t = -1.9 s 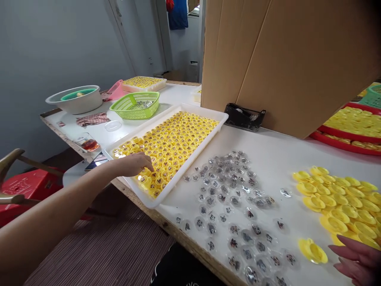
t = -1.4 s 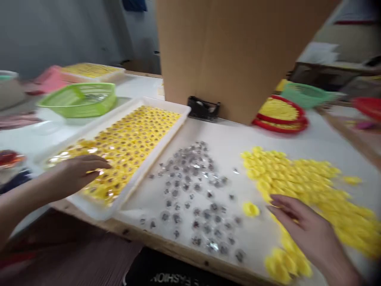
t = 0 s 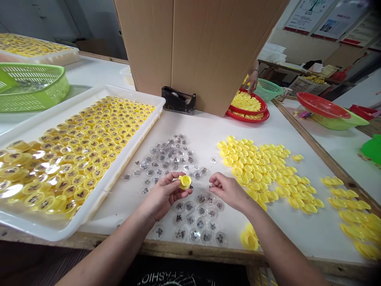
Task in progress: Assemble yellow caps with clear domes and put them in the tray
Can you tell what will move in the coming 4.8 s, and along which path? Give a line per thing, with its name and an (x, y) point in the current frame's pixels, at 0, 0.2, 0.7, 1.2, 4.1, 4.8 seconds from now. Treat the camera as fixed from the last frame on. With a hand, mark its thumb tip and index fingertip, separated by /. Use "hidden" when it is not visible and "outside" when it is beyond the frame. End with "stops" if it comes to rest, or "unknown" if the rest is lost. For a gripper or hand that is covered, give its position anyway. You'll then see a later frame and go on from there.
clear dome with printed picture: (211, 185) (203, 181) (190, 184) (193, 185) hidden hidden
yellow cap: hidden hidden hidden hidden (257, 233) (195, 179)
left hand: (183, 181)/(184, 175) (186, 183)/(189, 175) (187, 184)/(190, 181) (190, 189)/(189, 180) (164, 208)/(172, 201) (195, 175)/(198, 172)
right hand: (212, 188)/(211, 185) (202, 184)/(199, 178) (196, 189)/(184, 181) (196, 189)/(189, 185) (267, 240)/(252, 226) (213, 197)/(210, 189)

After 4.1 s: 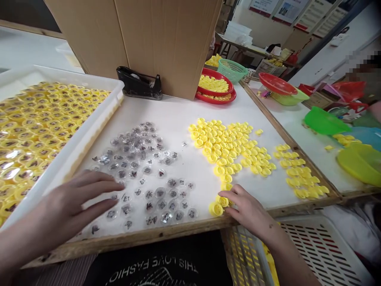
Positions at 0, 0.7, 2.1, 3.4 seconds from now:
yellow cap: (224, 202) (160, 164) (163, 172) (161, 178)
clear dome with printed picture: hidden hidden (166, 169) (162, 177)
left hand: (121, 199)/(131, 191) (158, 160)/(163, 157) (161, 167)/(167, 168) (160, 163)/(167, 177)
right hand: (231, 205)/(219, 196) (181, 179)/(178, 172) (167, 174)/(162, 169) (169, 177)/(157, 177)

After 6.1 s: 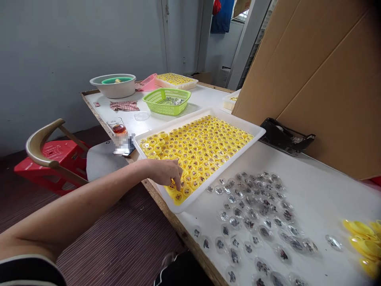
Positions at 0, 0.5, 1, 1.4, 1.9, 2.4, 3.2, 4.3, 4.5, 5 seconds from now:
yellow cap: hidden hidden outside (319, 244) (335, 268) (353, 277) outside outside outside outside
clear dome with printed picture: hidden hidden hidden outside outside (353, 283) hidden outside outside outside
left hand: (170, 180)/(180, 195) outside/(300, 285) outside (302, 228)/(306, 233) (319, 253)/(317, 249) (339, 272)/(334, 260) outside/(331, 272) (350, 285)/(330, 267) (350, 285)/(332, 268) outside/(341, 281)

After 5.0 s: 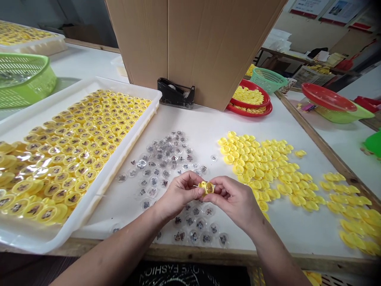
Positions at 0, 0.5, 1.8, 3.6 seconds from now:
yellow cap: (206, 188) (206, 187) (203, 185) (122, 197)
clear dome with printed picture: (209, 188) (209, 188) (203, 183) (122, 197)
left hand: (206, 191)/(203, 185) (205, 190)/(202, 187) (208, 193)/(201, 179) (124, 205)/(129, 190)
right hand: (206, 196)/(209, 189) (207, 196)/(204, 181) (210, 192)/(208, 181) (171, 199)/(170, 186)

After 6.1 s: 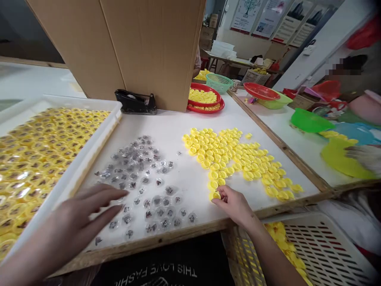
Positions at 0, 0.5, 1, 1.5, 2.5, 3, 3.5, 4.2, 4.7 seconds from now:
yellow cap: (215, 195) (188, 194) (170, 190) (161, 193) (157, 196) (156, 195) (158, 193) (150, 186) (141, 183)
bunch of yellow caps: (279, 183) (279, 183) (281, 183) (265, 184) (250, 178) (237, 175) stops
yellow cap: hidden hidden hidden hidden (308, 181) (308, 181) (306, 182) (185, 175) (179, 174)
left hand: (126, 209)/(132, 196) (184, 188)/(185, 185) (174, 187)/(173, 182) (163, 190)/(164, 183) (160, 192)/(160, 186) (159, 193)/(159, 183) (161, 192)/(160, 183) (148, 180)/(155, 177) (137, 180)/(143, 173)
right hand: (216, 198)/(217, 194) (190, 199)/(189, 184) (292, 165)/(295, 164) (263, 167)/(267, 164) (246, 159)/(253, 157) (237, 160)/(244, 155) (298, 177)/(303, 175) (186, 178)/(185, 174) (172, 166)/(169, 163)

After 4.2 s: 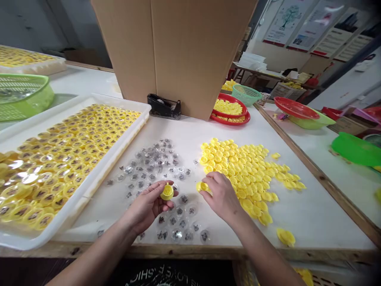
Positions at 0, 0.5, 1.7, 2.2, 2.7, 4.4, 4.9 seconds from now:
yellow cap: (167, 191) (159, 186) (164, 186) (167, 185) (168, 185) outside (2, 183)
clear dome with printed picture: hidden (185, 172) (168, 185) (170, 184) (169, 183) outside (2, 183)
yellow cap: (202, 188) (195, 184) stops
left hand: (167, 186)/(172, 183) (156, 183)/(162, 176) (163, 185)/(167, 181) (167, 188)/(165, 182) (170, 188)/(169, 181) outside/(3, 171) outside/(16, 180)
right hand: (203, 190)/(202, 186) (189, 174)/(186, 170) (170, 192)/(164, 183) (170, 192)/(167, 182) (176, 186)/(166, 184) unknown

